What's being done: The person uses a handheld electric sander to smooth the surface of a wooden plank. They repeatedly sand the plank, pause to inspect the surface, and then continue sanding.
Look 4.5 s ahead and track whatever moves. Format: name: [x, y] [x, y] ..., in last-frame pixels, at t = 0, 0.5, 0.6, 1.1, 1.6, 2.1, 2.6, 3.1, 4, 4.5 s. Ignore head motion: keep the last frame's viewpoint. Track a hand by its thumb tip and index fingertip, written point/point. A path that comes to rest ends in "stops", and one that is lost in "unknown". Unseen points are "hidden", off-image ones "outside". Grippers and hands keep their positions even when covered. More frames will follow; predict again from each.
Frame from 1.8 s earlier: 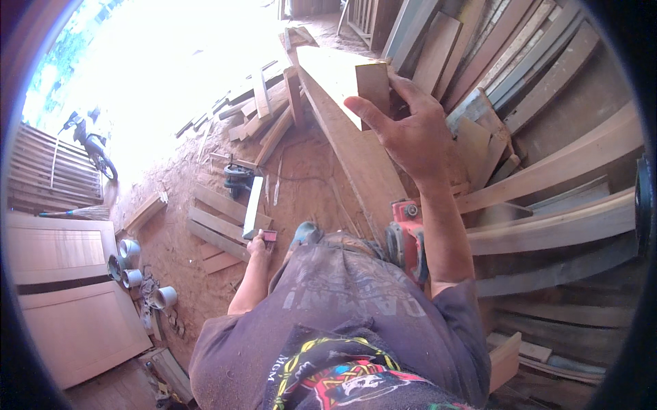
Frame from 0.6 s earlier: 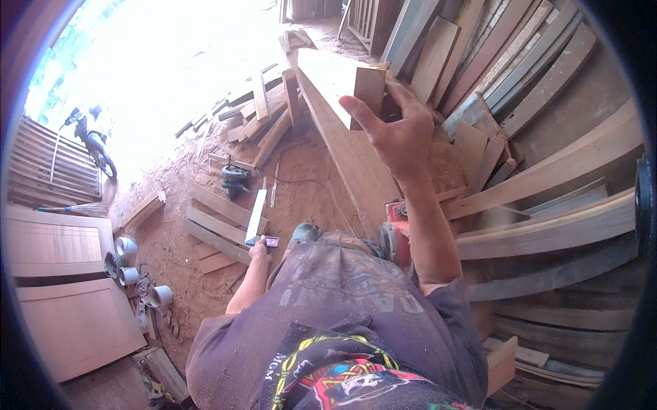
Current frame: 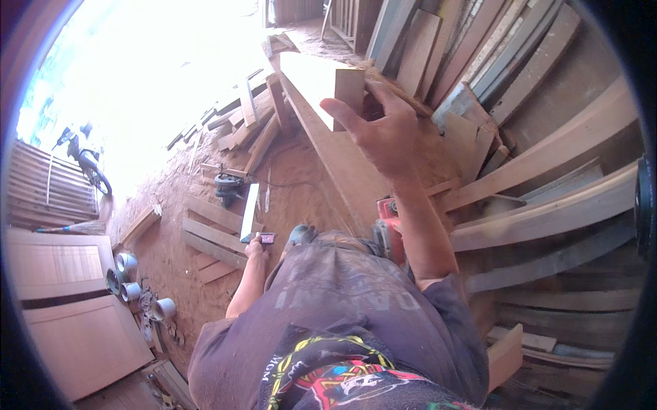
long light wooden plank: [316, 80] [311, 81] [311, 81] [309, 106] [309, 115] stops
red electric hand planer: [389, 228] [389, 228] [389, 228] [389, 228] [389, 228] [384, 214] [359, 194] [319, 157] [315, 124] [315, 118]
metal try square: [250, 219] [250, 222] [249, 222] [246, 224] [255, 216] [259, 200] [279, 196] [259, 204] [283, 119] [301, 72]
left hand: [259, 232]/[258, 234] [257, 233]/[258, 236] [256, 233]/[256, 235] [252, 235]/[253, 238] [260, 231]/[259, 233] [265, 220]/[260, 218] [281, 213]/[278, 212] [263, 223]/[260, 222] [283, 71]/[282, 68] [297, 84]/[297, 79]
right hand: [325, 104]/[348, 85] [319, 110]/[345, 87] [317, 109]/[342, 86] [334, 177]/[349, 146] [340, 196]/[350, 180] [401, 234]/[417, 223] [397, 226]/[389, 243] [362, 189]/[364, 209] [346, 159]/[342, 178] [344, 158]/[342, 178]

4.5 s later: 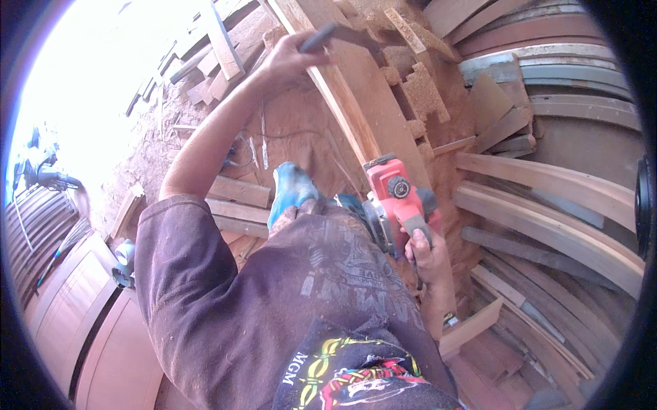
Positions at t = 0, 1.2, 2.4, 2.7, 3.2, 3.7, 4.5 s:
red electric hand planer: [400, 205] [409, 216] [406, 211] [409, 217] [364, 189] [232, 37] [263, 87]
metal try square: [334, 35] [345, 78] [245, 22] [271, 32] [278, 53] [195, 95] [225, 48]
left hand: [331, 63]/[322, 43] [307, 86]/[320, 70] [267, 25]/[261, 19] [279, 39]/[279, 30] [276, 61]/[276, 48] [211, 119]/[206, 118] [232, 67]/[229, 61]
right hand: [415, 230]/[402, 233] [412, 226]/[403, 235] [417, 230]/[404, 232] [416, 228]/[408, 237] [384, 142]/[378, 163] [322, 22]/[326, 56] [366, 95]/[361, 116]

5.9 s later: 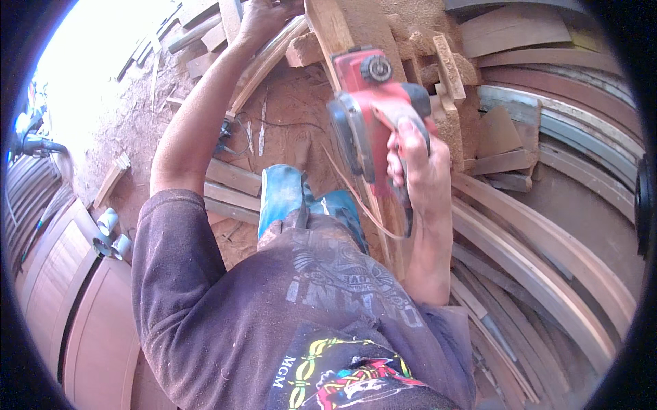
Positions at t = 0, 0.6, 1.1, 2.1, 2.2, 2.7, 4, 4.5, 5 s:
long light wooden plank: [334, 36] [334, 36] [334, 36] [382, 231] [383, 229] [404, 241] [429, 158] [439, 154] [409, 162]
red electric hand planer: [378, 115] outside [419, 152] [417, 292] [418, 292] [417, 385] stops
metal try square: hidden [186, 114] [253, 149] [345, 253] [344, 252] hidden [406, 317] [412, 322] [390, 331]
right hand: [401, 122]/[391, 147] outside [482, 164]/[442, 149] [422, 288]/[411, 287] [422, 288]/[411, 286] [387, 313]/[425, 300] [418, 358]/[468, 328] [421, 359]/[470, 328] [400, 359]/[455, 326]

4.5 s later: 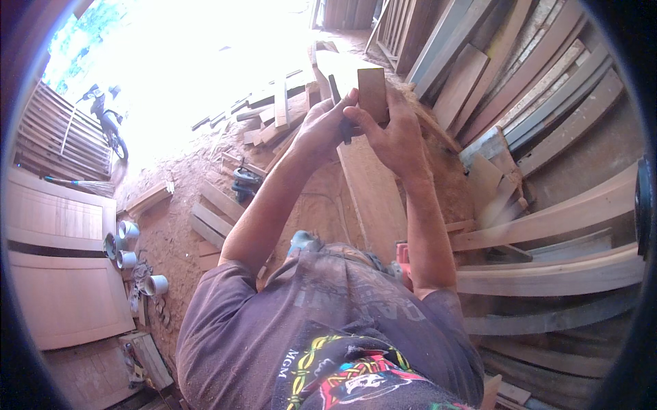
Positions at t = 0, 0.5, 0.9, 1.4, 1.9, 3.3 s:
long light wooden plank: [351, 74] [338, 77] [339, 77] [353, 81] [349, 78] [347, 79]
metal try square: [338, 100] [320, 95] [320, 95] [332, 91] stops
left hand: [350, 88]/[360, 106] [330, 93]/[342, 110] [331, 92]/[346, 105] [352, 92]/[354, 107] [348, 91]/[353, 105] [345, 90]/[353, 102]
right hand: [347, 108]/[372, 81] [330, 114]/[361, 83] [331, 113]/[360, 84] [347, 108]/[367, 91] [344, 108]/[367, 90] [341, 106]/[364, 90]

